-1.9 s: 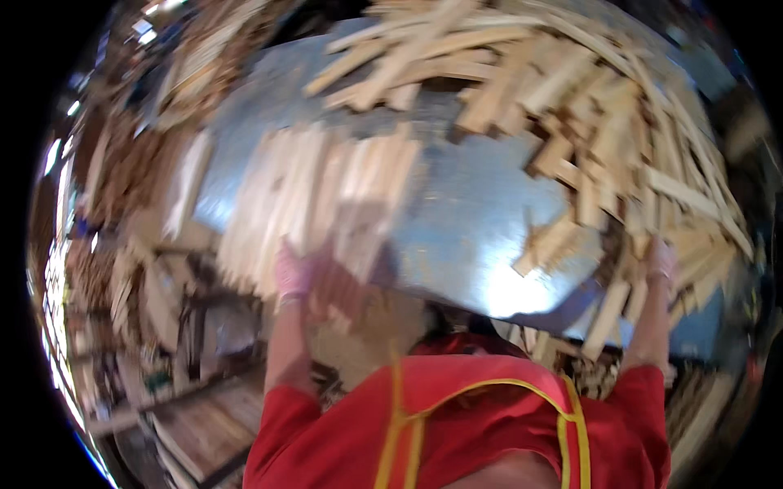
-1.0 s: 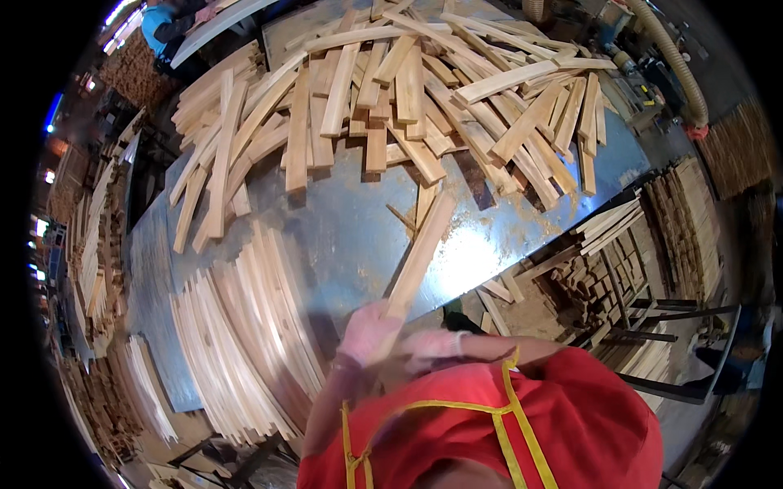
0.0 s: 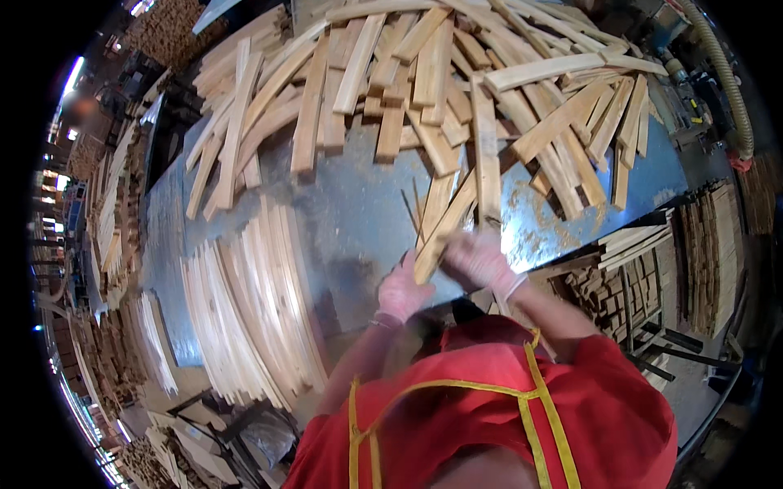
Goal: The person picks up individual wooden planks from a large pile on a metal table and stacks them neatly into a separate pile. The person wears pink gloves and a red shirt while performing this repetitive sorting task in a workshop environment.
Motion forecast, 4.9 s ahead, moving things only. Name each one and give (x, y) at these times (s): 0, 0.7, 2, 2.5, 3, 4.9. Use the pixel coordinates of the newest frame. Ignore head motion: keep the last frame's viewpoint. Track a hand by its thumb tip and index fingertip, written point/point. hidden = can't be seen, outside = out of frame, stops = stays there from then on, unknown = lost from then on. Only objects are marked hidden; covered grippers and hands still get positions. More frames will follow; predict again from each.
wooden plank: (447, 226) (383, 256) hidden hidden hidden hidden
wooden plank: (486, 153) (453, 202) hidden hidden hidden hidden
pale wooden plank: (544, 70) (544, 70) (550, 68) (368, 222) (299, 279) hidden
tan wooden plank: (559, 120) (559, 120) (559, 120) (559, 120) (520, 142) hidden
left hand: (436, 288)/(412, 258) (376, 339)/(370, 299) (425, 278)/(419, 263) (373, 282)/(374, 266) (359, 288)/(337, 261) (377, 294)/(373, 281)
right hand: (446, 263)/(449, 250) (436, 268)/(464, 225) (512, 97)/(503, 85) (482, 197)/(480, 179) (470, 202)/(477, 203) (415, 248)/(417, 230)

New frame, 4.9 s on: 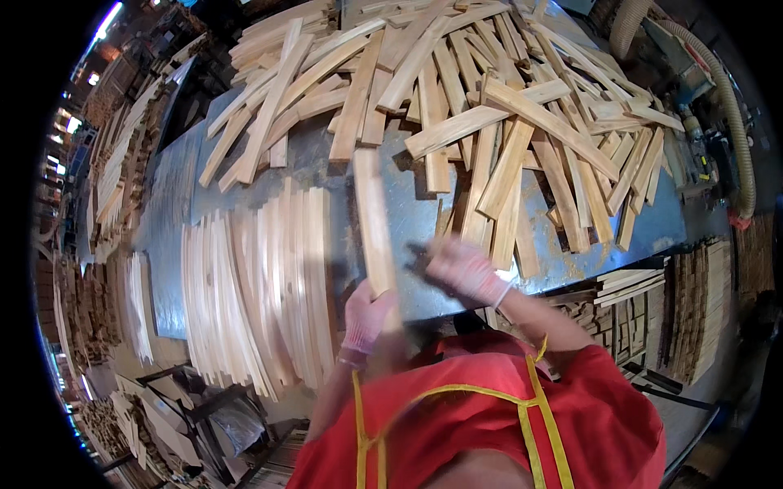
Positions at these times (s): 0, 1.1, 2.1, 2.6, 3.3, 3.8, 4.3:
wooden plank: (374, 232) (336, 262) hidden hidden hidden hidden hidden
pale wooden plank: (483, 117) (457, 161) (348, 269) (351, 272) hidden hidden hidden
wooden plank: (551, 126) (530, 125) (501, 145) (489, 160) (502, 109) hidden hidden
yellowish wooden plank: hidden hidden (519, 147) (508, 156) (520, 123) (511, 116) (440, 238)
wooden plank: (433, 128) (433, 128) (433, 128) (433, 128) (433, 128) (441, 121) (419, 243)
left hand: (391, 296)/(388, 283) (418, 248)/(407, 238) (358, 324)/(338, 308) (357, 338)/(337, 326) (441, 305)/(422, 274) (459, 194)/(431, 165) (424, 364)/(418, 328)
right hand: (439, 257)/(442, 240) (516, 190)/(533, 155) (486, 220)/(498, 189) (525, 228)/(542, 207) (525, 205)/(531, 174) (522, 170)/(530, 141) (439, 282)/(443, 254)

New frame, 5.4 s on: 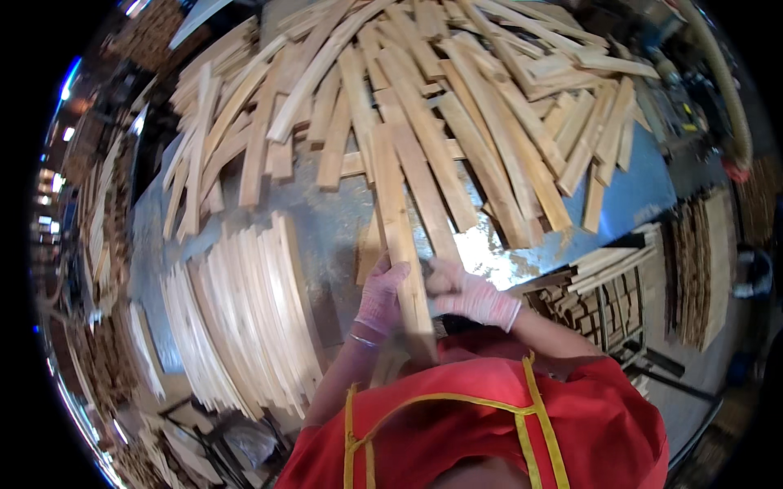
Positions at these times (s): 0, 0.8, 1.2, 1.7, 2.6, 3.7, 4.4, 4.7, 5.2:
knotty wooden plank: (399, 232) (303, 295) (303, 305) hidden hidden hidden hidden hidden hidden
wooden plank: (418, 183) (368, 277) (314, 304) (311, 305) hidden hidden hidden hidden hidden
wooden plank: (434, 147) (434, 147) (434, 147) (339, 261) (324, 294) hidden hidden hidden hidden
wooden plank: hidden (344, 126) (344, 126) (344, 126) (342, 286) (328, 315) hidden hidden hidden
wooden plank: hidden (376, 233) (376, 233) (376, 233) (388, 200) (425, 239) (344, 313) (344, 313) hidden
wide wooden plank: hidden hidden hidden (480, 167) (480, 167) (455, 157) (436, 141) (414, 262) hidden
left hand: (404, 273)/(404, 250) (334, 356)/(306, 343) (347, 363)/(319, 344) (366, 308)/(351, 291) (369, 324)/(351, 304) (440, 302)/(426, 275) (352, 370)/(327, 365) (308, 410)/(309, 408) (376, 397)/(373, 387)
right hand: (435, 289)/(432, 250) (393, 341)/(396, 317) (379, 269)/(387, 243) (377, 226)/(382, 205) (374, 273)/(356, 257) (493, 261)/(483, 237) (441, 164)/(429, 136) (381, 222)/(388, 232) (373, 247)/(382, 225)

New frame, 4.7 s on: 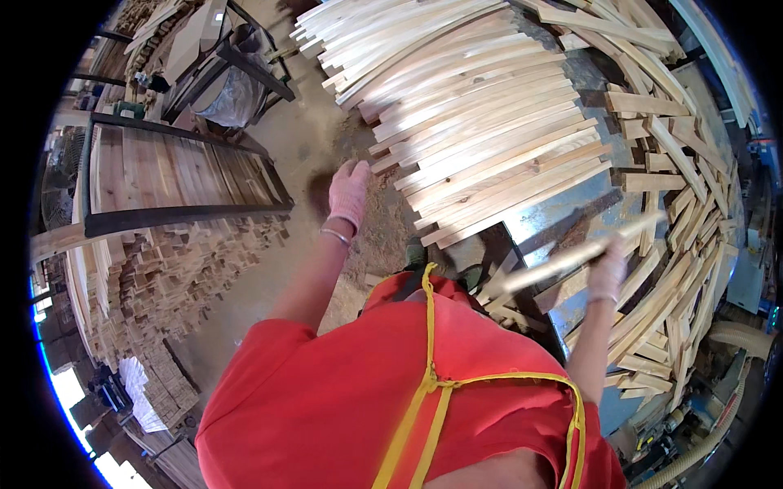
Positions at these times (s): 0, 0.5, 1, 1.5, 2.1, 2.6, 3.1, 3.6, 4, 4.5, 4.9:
bundle of wooden planks: hidden (529, 206) (535, 195) (594, 176) (536, 193) (527, 176) (525, 174) (526, 165) stops
yellowish wooden plank: hidden hidden hidden hidden hidden hidden (513, 129) (502, 120) (448, 55) (433, 56) hidden
wooden plank: hidden hidden hidden hidden hidden hidden hidden hidden hidden (551, 208) (469, 79)
wooden plank: hidden hidden hidden hidden hidden hidden hidden hidden hidden (564, 225) (574, 238)
left hand: (366, 165)/(359, 163) (429, 248)/(427, 238) (530, 169)/(503, 142) (575, 161)/(553, 117) (489, 140)/(510, 116) (427, 162)/(437, 152) (428, 175)/(434, 184) (413, 125)/(440, 98) (419, 73)/(416, 60) (462, 170)/(479, 129) (463, 107)/(462, 91)
right hand: (613, 230)/(598, 232) (572, 214)/(580, 214) (572, 199)/(577, 208) (623, 211)/(633, 206) (591, 246)/(597, 236) (549, 235)/(561, 224) (540, 213)/(558, 204) (469, 168)/(504, 143) (513, 241)/(536, 239) (482, 282)/(484, 265) (499, 281)/(515, 274)

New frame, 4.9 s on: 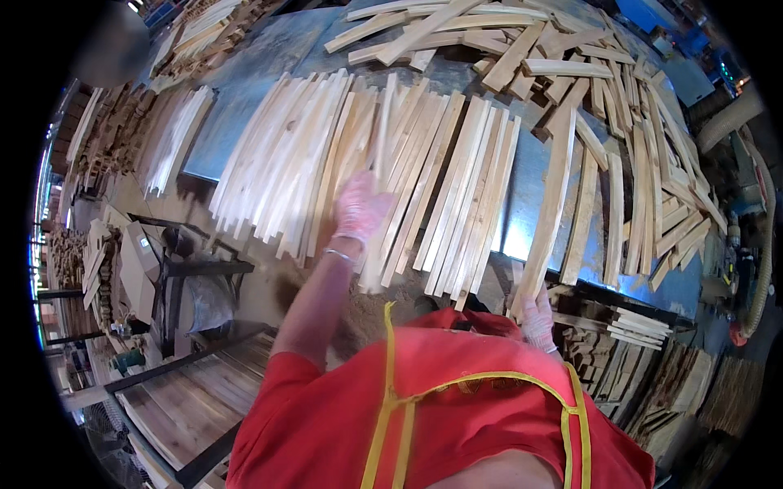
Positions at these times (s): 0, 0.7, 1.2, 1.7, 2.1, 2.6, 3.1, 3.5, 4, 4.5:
bundle of wooden planks: (471, 196) (467, 188) (436, 170) (341, 145) (334, 141) stops
long wooden plank: (435, 24) (435, 24) (435, 24) (435, 24) (435, 24) (453, 18) (446, 83) (400, 151) (361, 146) hidden
tan wooden plank: hidden hidden hidden (511, 51) (511, 51) (518, 55) (444, 128) (422, 171) (372, 148) hidden
yellowish wooden plank: hidden hidden hidden hidden hidden hidden (473, 49) (473, 49) (473, 49) (419, 99)
left hand: (396, 193)/(384, 178) (348, 217)/(316, 185) (367, 210)/(334, 185) (257, 183)/(242, 163) (250, 163)/(237, 134) (401, 65)/(396, 42) (404, 150)/(432, 171) (367, 230)/(364, 212) (390, 214)/(382, 179) (437, 170)/(440, 170)
right hand: (523, 294)/(530, 276) (477, 214)/(489, 215) (477, 198)/(477, 207) (336, 157)/(351, 173) (439, 129)/(454, 122) (506, 80)/(539, 90) (508, 174)/(516, 169) (406, 178)/(412, 180) (468, 71)/(481, 51) (535, 111)/(554, 104)

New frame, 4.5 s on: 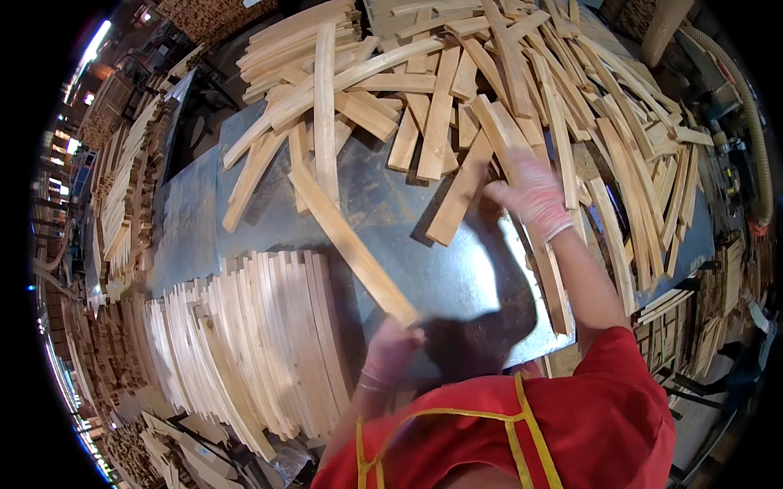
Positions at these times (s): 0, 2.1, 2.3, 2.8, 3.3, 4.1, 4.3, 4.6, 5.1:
wooden plank: (520, 196) (455, 274) (430, 305) (353, 346) hidden hidden hidden hidden hidden
wooden plank: hidden (538, 166) (440, 300) (370, 353) hidden hidden hidden hidden hidden
wooden plank: hidden hidden (585, 277) (585, 277) (587, 271) (386, 316) (373, 332) hidden hidden
wooden plank: hidden (616, 249) (616, 249) (616, 249) (616, 249) (594, 282) (512, 302) (386, 340) (396, 348)
tan wooden plank: hidden (638, 212) (638, 212) (638, 212) (638, 212) (638, 212) (638, 212) (638, 212) (636, 196)
left hand: (414, 326)/(417, 314) (440, 354)/(432, 333) (446, 385)/(444, 356) (424, 411)/(404, 392) (501, 374)/(503, 344) (392, 371)/(378, 350) (387, 376)/(364, 357) (406, 388)/(382, 369) (481, 366)/(474, 337)
right hand: (489, 197)/(505, 162) (532, 225)/(538, 200) (447, 372)/(447, 333) (413, 345)/(416, 321) (596, 330)/(605, 310) (600, 292)/(576, 283) (512, 320)/(502, 302) (399, 372)/(400, 353) (631, 232)/(641, 220)

